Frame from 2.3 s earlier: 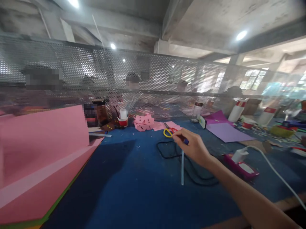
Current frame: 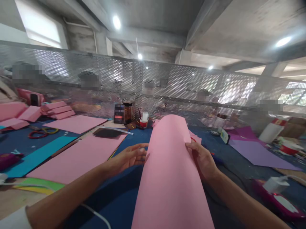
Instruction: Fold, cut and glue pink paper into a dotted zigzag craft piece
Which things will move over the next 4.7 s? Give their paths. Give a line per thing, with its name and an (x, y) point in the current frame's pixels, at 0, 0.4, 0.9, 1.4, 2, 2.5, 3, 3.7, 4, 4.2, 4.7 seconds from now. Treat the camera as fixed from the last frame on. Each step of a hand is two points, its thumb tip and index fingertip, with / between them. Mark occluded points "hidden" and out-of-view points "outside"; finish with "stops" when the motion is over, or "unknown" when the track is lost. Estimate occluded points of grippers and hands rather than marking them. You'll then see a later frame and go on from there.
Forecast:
pink paper sheet: (170, 162) (155, 162) (155, 154) (152, 152) (150, 153) (149, 156) (147, 162) (147, 164) (149, 162) (152, 162) (151, 159)
left hand: (145, 150)/(151, 146) (141, 150)/(142, 148) (139, 148)/(140, 144) (137, 147)/(139, 143) (136, 147)/(136, 145) (139, 149)/(139, 143) (137, 153)/(137, 147) (136, 179)/(131, 184) (146, 160)/(138, 166) (150, 157)/(144, 162) (149, 155)/(150, 153)
right hand: (186, 144)/(173, 141) (176, 145)/(172, 149) (173, 150)/(173, 154) (174, 149)/(174, 145) (178, 150)/(176, 143) (157, 189)/(152, 170) (168, 184)/(160, 180) (165, 192)/(164, 186) (172, 177)/(180, 185) (173, 175)/(176, 174) (169, 182)/(164, 173)

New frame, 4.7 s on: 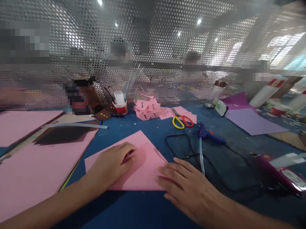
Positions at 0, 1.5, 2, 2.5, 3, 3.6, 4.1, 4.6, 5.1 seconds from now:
left hand: (134, 155)/(135, 152) (141, 198)/(151, 168) stops
right hand: (167, 195)/(157, 182) (165, 199)/(162, 175) (165, 199)/(161, 175) (168, 190)/(162, 171) (183, 164)/(173, 161) (170, 190)/(163, 182) (170, 190)/(163, 182) (186, 175)/(178, 169) (194, 184)/(187, 181)

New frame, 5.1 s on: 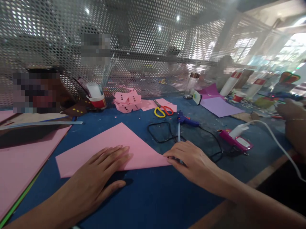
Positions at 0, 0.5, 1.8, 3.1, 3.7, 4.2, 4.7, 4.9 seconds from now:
right hand: (170, 159)/(165, 159) (171, 161)/(165, 159) (174, 156)/(168, 155) (173, 161)/(168, 162) (173, 161)/(169, 163) (173, 161)/(168, 163) (175, 157)/(169, 159) (174, 158)/(167, 159)

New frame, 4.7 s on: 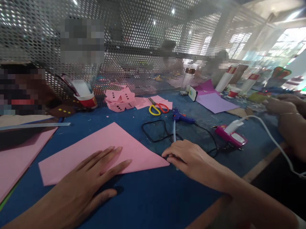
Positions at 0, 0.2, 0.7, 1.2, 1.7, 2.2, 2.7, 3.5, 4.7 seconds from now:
left hand: (116, 190)/(128, 162) (115, 189)/(127, 162) (116, 189)/(127, 160) (115, 189)/(127, 161) (115, 191)/(127, 162) (116, 190)/(128, 161) (116, 185)/(126, 156) (117, 176)/(127, 154) (117, 176)/(127, 156)
right hand: (170, 157)/(164, 159) (170, 157)/(162, 159) (172, 162)/(162, 165) (169, 166)/(164, 166) (168, 167)/(166, 166) (168, 163)/(169, 165) (168, 160)/(170, 164) (169, 161)/(171, 165) (169, 165)/(173, 168)

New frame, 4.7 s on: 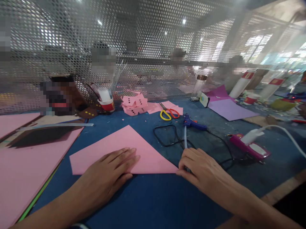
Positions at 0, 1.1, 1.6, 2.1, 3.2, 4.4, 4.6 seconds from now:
right hand: (180, 170)/(184, 174) (185, 170)/(176, 166) (186, 173)/(170, 167) (189, 172)/(171, 168) (188, 174)/(170, 170) (188, 173)/(172, 170) (188, 173)/(171, 172)

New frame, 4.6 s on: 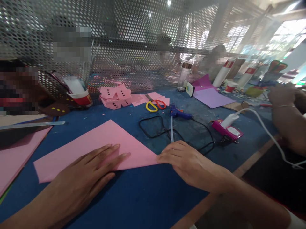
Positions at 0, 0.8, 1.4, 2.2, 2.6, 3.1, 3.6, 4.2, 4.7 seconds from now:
left hand: (112, 175)/(125, 156) (115, 181)/(127, 160) (116, 181)/(128, 159) (117, 180)/(128, 159) (117, 182)/(128, 159) (115, 186)/(125, 158) (120, 197)/(126, 164) (138, 198)/(151, 162) (138, 192)/(152, 163)
right hand: (173, 161)/(157, 163) (171, 163)/(157, 168) (180, 166)/(163, 168) (168, 173)/(155, 174) (168, 174)/(158, 174) (170, 175)/(157, 175) stops

